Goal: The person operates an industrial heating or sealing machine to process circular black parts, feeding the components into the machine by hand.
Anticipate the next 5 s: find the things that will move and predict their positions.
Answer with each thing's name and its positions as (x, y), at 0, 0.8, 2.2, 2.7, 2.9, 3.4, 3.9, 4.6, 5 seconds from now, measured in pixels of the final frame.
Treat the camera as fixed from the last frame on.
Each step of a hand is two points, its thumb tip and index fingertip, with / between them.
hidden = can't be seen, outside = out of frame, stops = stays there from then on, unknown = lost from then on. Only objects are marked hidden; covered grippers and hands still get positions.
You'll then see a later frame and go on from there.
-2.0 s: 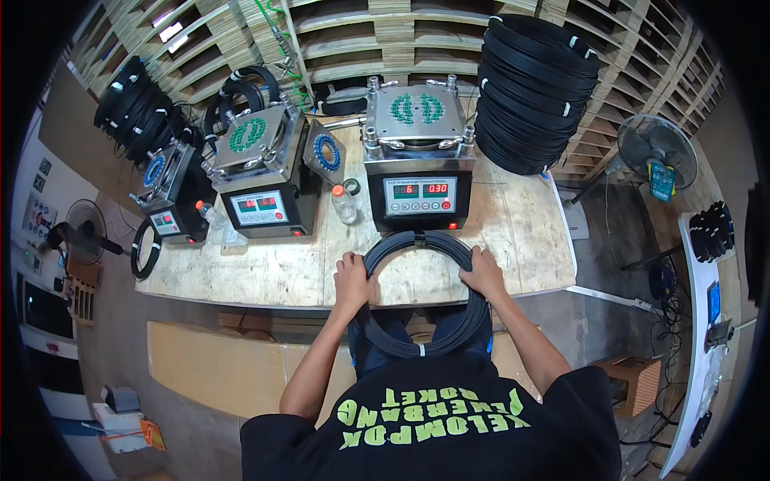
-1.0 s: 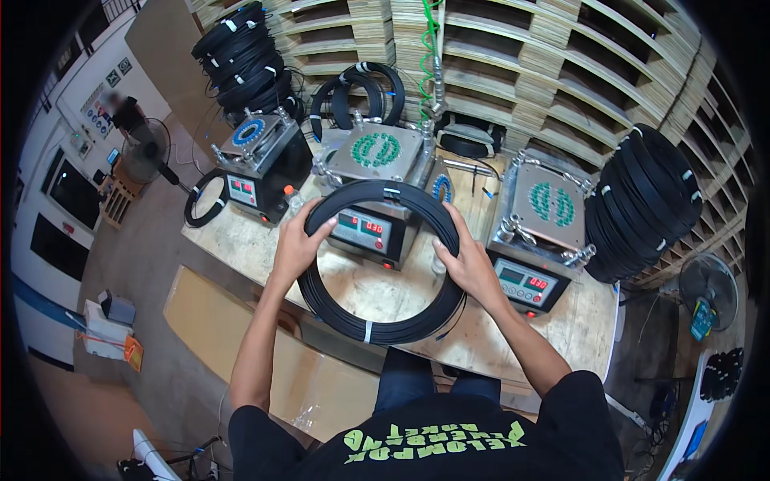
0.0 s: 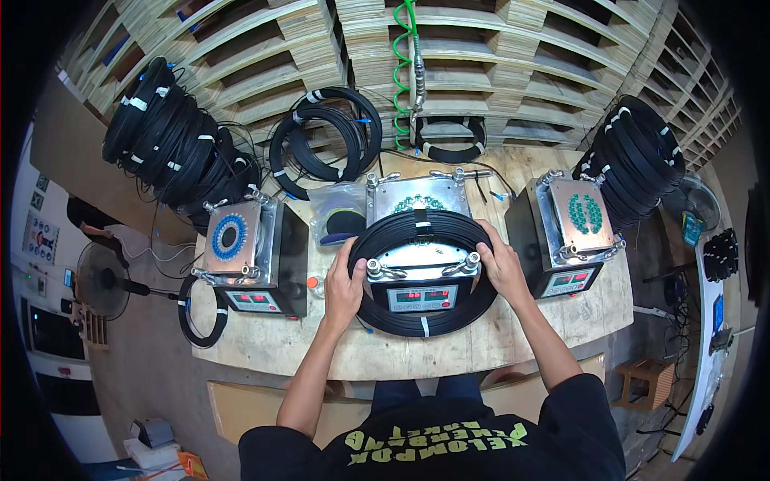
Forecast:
black cable coil with white ties and blue connectors: (423, 272) (421, 268) (423, 283) (422, 284) (422, 289) (424, 269) (419, 251) (429, 262) (428, 263)
left hand: (365, 258)/(354, 238) (335, 272)/(336, 262) (390, 315)/(395, 315) (411, 341)/(421, 335) (380, 340)/(384, 332) (346, 225)/(351, 222) (361, 166)/(359, 147) (379, 174)/(382, 162) (380, 175)/(386, 160)
right hand: (479, 243)/(480, 221) (495, 255)/(501, 237) (468, 312)/(457, 318) (445, 334)/(438, 319) (480, 311)/(482, 303) (512, 189)/(506, 177) (462, 150)/(457, 143) (441, 180)/(436, 169) (438, 186)/(438, 181)

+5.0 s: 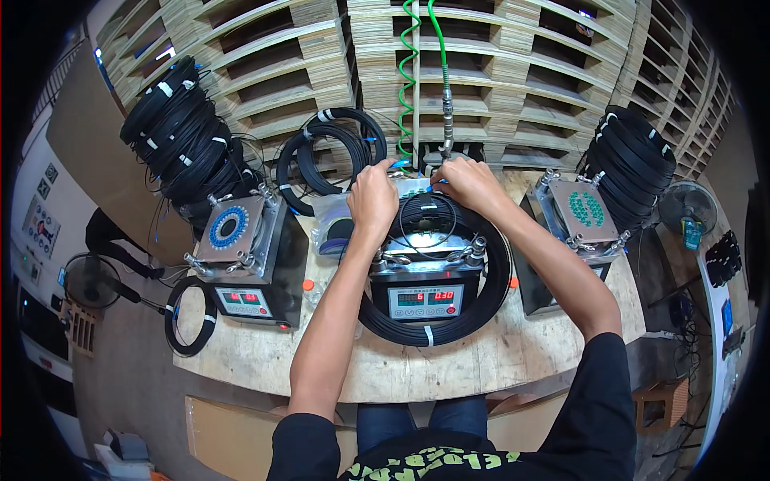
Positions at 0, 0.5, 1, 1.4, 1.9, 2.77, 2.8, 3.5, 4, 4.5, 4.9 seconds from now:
left hand: (385, 174)/(391, 162) (394, 171)/(389, 171) (400, 174)/(393, 170) (405, 186)/(401, 183) (404, 186)/(399, 187) (405, 184)/(408, 181) (406, 183)/(409, 180) (411, 192)/(412, 185) (409, 191)/(412, 183) (411, 173)/(408, 172) (397, 176)/(403, 169)
right hand: (440, 188)/(440, 184) (428, 178)/(423, 175) (436, 188)/(428, 183) (430, 173)/(438, 183) (429, 172)/(437, 184) (430, 172)/(437, 182) (430, 172)/(437, 182) (429, 171)/(436, 180) (429, 172)/(436, 181) (427, 170)/(434, 178) (433, 159)/(442, 163)

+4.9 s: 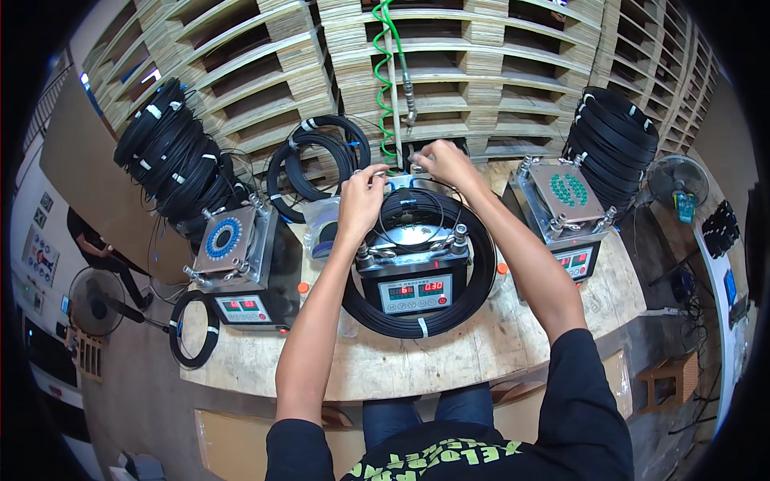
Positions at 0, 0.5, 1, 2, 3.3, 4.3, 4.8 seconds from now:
left hand: (379, 175)/(385, 168) (380, 178)/(384, 169) (376, 179)/(380, 170) (374, 181)/(378, 174) (371, 170)/(374, 162) (348, 166)/(352, 176) (338, 160)/(348, 164)
right hand: (413, 156)/(423, 159) (431, 157)/(442, 168) (447, 155)/(446, 161) (437, 154)/(439, 153) (439, 173)/(441, 165) (457, 177)/(450, 170) (459, 180)/(453, 173)

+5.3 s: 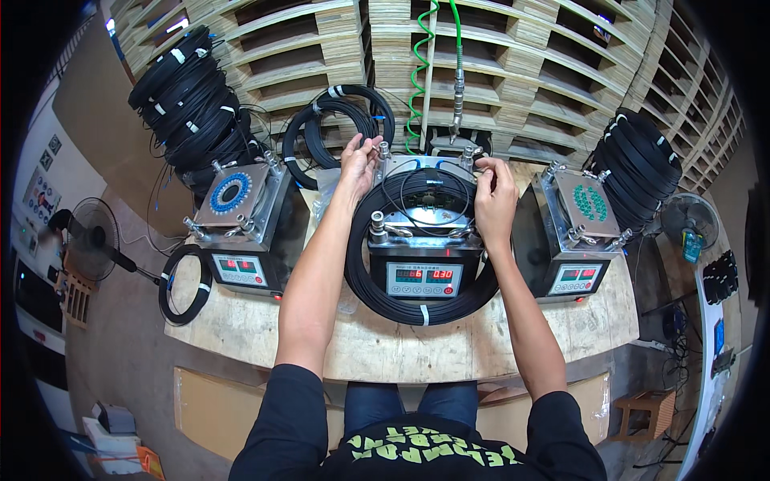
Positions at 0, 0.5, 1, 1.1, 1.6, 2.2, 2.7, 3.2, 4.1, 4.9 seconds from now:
left hand: (369, 137)/(360, 134) (385, 208)/(378, 192) (384, 228)/(374, 228) (370, 226)/(364, 219) (367, 234)/(362, 224) (370, 236)/(361, 228) (362, 232)/(358, 228) (363, 223)/(347, 203) (366, 223)/(354, 202) unknown
right hand: (488, 171)/(482, 166) (496, 169)/(488, 162) (486, 212)/(495, 191) (484, 211)/(493, 191) (480, 213)/(492, 193) (446, 235)/(489, 203) (449, 233)/(490, 207) (499, 240)/(505, 234) stops

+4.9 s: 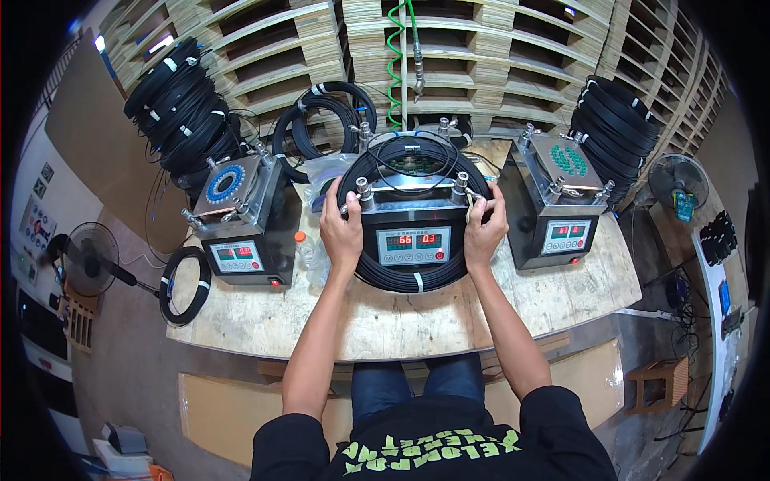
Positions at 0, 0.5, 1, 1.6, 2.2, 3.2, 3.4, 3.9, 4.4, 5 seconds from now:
right hand: (477, 202)/(483, 199) (480, 200)/(484, 196) (474, 198)/(481, 194) (479, 195)/(485, 197) (443, 234)/(471, 208) (436, 255)/(455, 216) (437, 253)/(457, 216) (479, 201)/(488, 196) (484, 161)/(486, 166) (448, 127)/(446, 127)

